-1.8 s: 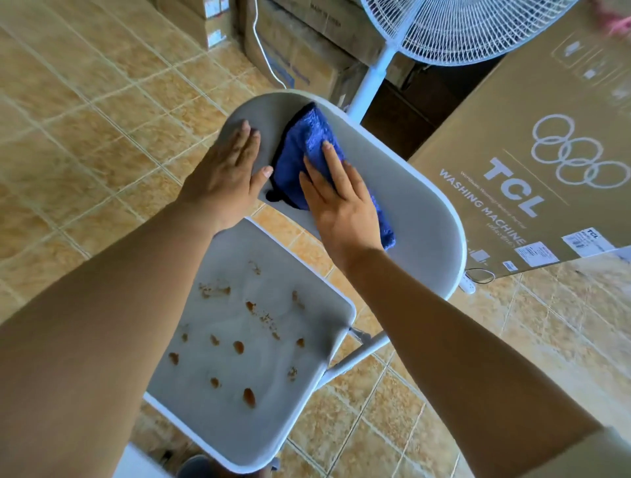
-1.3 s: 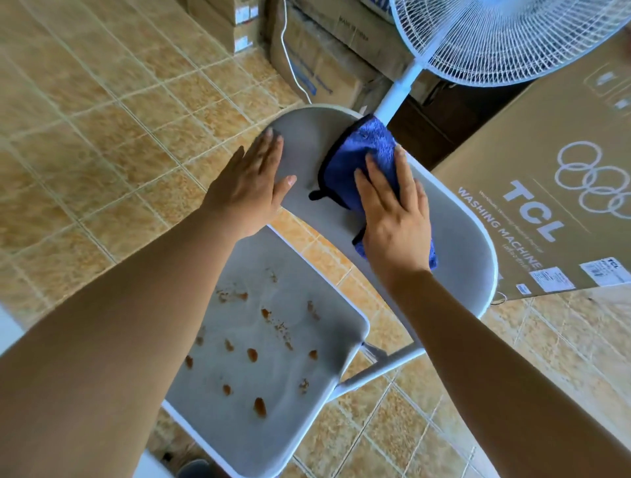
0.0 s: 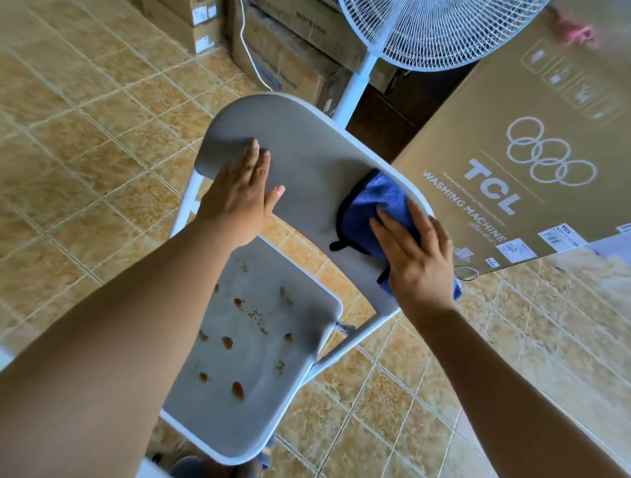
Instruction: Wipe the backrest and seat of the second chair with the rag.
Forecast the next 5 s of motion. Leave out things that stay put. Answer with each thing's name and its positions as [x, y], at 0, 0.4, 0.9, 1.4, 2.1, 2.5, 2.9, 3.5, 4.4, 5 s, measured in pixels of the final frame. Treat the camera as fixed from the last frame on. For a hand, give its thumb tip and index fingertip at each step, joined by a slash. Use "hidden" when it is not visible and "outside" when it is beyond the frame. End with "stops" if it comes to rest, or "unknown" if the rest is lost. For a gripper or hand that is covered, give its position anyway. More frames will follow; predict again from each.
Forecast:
blue rag with black trim: [383, 219] [296, 262] [189, 303] [225, 303] [238, 267] [234, 305] [209, 247] [188, 319] [231, 385] [249, 368]
left hand: [277, 186]/[262, 148] [205, 261]/[186, 230] [136, 334]/[111, 308] [150, 323]/[131, 298] [155, 325]/[132, 299] [154, 327]/[131, 299] [157, 329]/[134, 299] [137, 319]/[128, 296] [180, 353]/[164, 325] [183, 352]/[165, 325]
right hand: [398, 246]/[384, 214] [317, 291]/[304, 255] [201, 317]/[185, 288] [234, 325]/[221, 300] [238, 286]/[228, 258] [252, 322]/[235, 298] [218, 268]/[202, 243] [193, 352]/[180, 326] [245, 422]/[230, 389] [257, 402]/[246, 368]

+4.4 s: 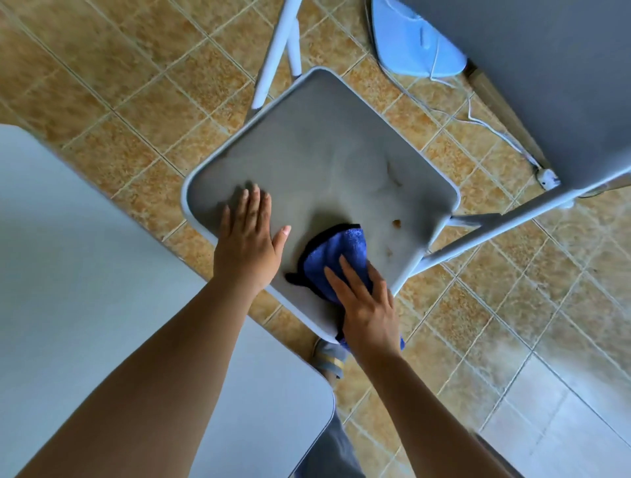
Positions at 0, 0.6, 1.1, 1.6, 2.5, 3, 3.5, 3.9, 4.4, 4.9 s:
blue rag with black trim: [337, 266] [357, 251] [370, 172] [406, 157] [331, 138] [336, 112] [368, 143] [311, 143] [337, 167] [362, 213]
left hand: [283, 223]/[261, 192] [285, 223]/[262, 193] [290, 210]/[261, 176] [295, 210]/[262, 174] [298, 209]/[263, 173] [274, 196]/[238, 167] [273, 193]/[237, 162] [274, 196]/[238, 165] [235, 184]/[226, 154] [254, 196]/[241, 165]
right hand: [354, 304]/[335, 270] [367, 286]/[353, 250] [368, 200]/[356, 171] [409, 178]/[409, 142] [345, 172]/[326, 140] [343, 134]/[332, 100] [382, 164]/[369, 135] [337, 174]/[313, 146] [338, 194]/[330, 161] [367, 243]/[360, 206]

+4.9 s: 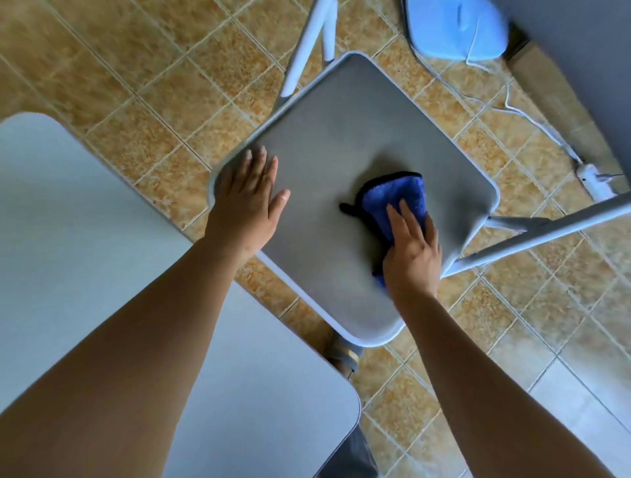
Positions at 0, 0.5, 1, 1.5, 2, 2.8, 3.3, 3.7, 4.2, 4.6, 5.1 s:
blue rag with black trim: [394, 212] [379, 267] [368, 209] [433, 173] [453, 192] [430, 161] [410, 164] [335, 160] [366, 110] [381, 157] [335, 189]
left hand: [282, 192]/[269, 158] [289, 197]/[277, 165] [309, 206]/[291, 172] [312, 207]/[295, 171] [312, 208]/[293, 172] [313, 206]/[295, 167] [316, 204]/[290, 173] [312, 220]/[273, 203] [313, 221]/[273, 204] [312, 222]/[265, 210] [312, 220]/[264, 208]
right hand: [398, 245]/[392, 205] [404, 305]/[383, 269] [380, 250]/[369, 211] [434, 196]/[439, 159] [457, 214]/[462, 173] [427, 182]/[425, 144] [434, 194]/[414, 160] [361, 180]/[332, 153] [374, 136]/[352, 107] [409, 175]/[386, 145] [369, 211]/[339, 189]

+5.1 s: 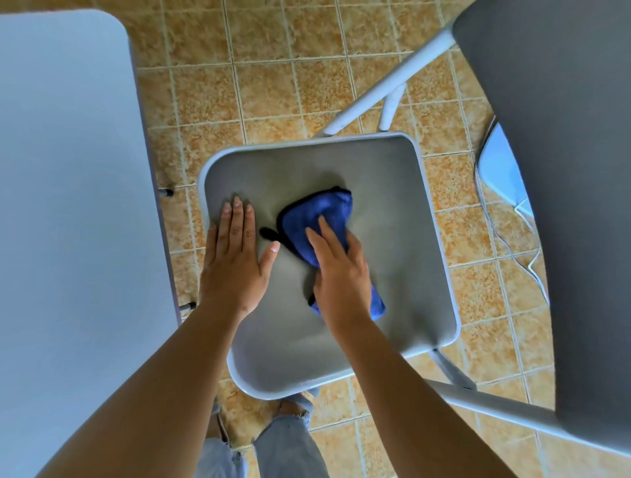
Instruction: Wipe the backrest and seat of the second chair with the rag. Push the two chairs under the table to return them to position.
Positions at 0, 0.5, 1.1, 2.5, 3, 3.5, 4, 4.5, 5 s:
blue rag with black trim: [320, 232] [367, 186] [287, 320] [53, 392] [47, 389] stops
gray padded folding chair: [426, 235] [426, 235] [426, 235] [426, 235] [426, 235] [426, 235] [426, 235] [422, 221] [399, 209]
left hand: [271, 241]/[242, 205] [267, 238]/[242, 203] [252, 281]/[235, 242] outside outside unknown
right hand: [329, 268]/[316, 232] [361, 213]/[357, 177] [286, 374]/[272, 338] [51, 427]/[70, 361] outside/[311, 455] outside outside outside outside

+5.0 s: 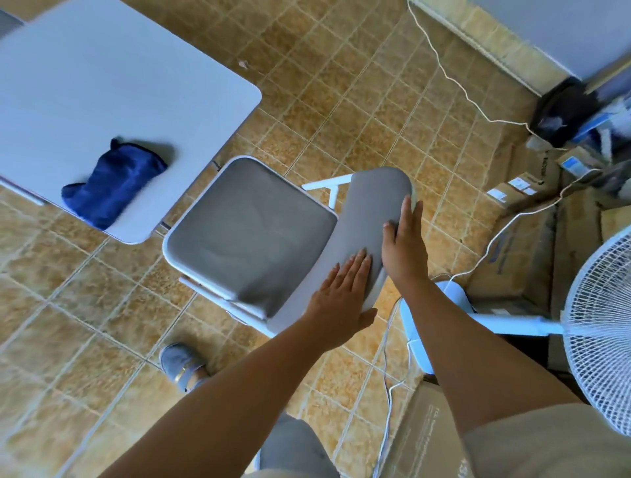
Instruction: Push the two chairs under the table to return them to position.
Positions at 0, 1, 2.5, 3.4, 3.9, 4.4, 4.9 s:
gray padded folding chair: [314, 251] [261, 198] [240, 192] stops
gray padded folding chair: [8, 22] [8, 22] [8, 22] [8, 22] [8, 22] [8, 22] outside
left hand: [378, 306]/[367, 254] [295, 211]/[282, 164] outside outside outside outside outside
right hand: [391, 220]/[408, 194] [306, 131]/[327, 108] outside outside outside outside outside

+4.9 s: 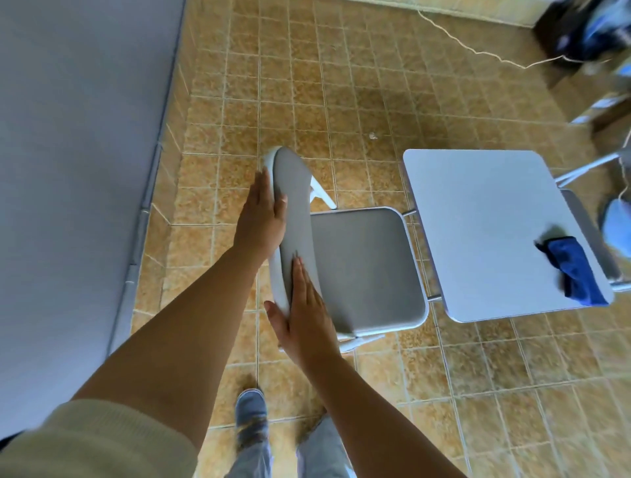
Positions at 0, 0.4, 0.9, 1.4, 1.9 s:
gray padded folding chair: [323, 266] [324, 265] [339, 257] [369, 243] [374, 240]
left hand: [283, 193]/[265, 166] [287, 188]/[268, 162] [316, 173]/[297, 149] [369, 160]/[349, 138] [386, 155]/[367, 135]
right hand: [267, 298]/[296, 257] [274, 294]/[298, 255] [306, 272]/[327, 237] [364, 250]/[383, 218] [380, 243]/[400, 212]

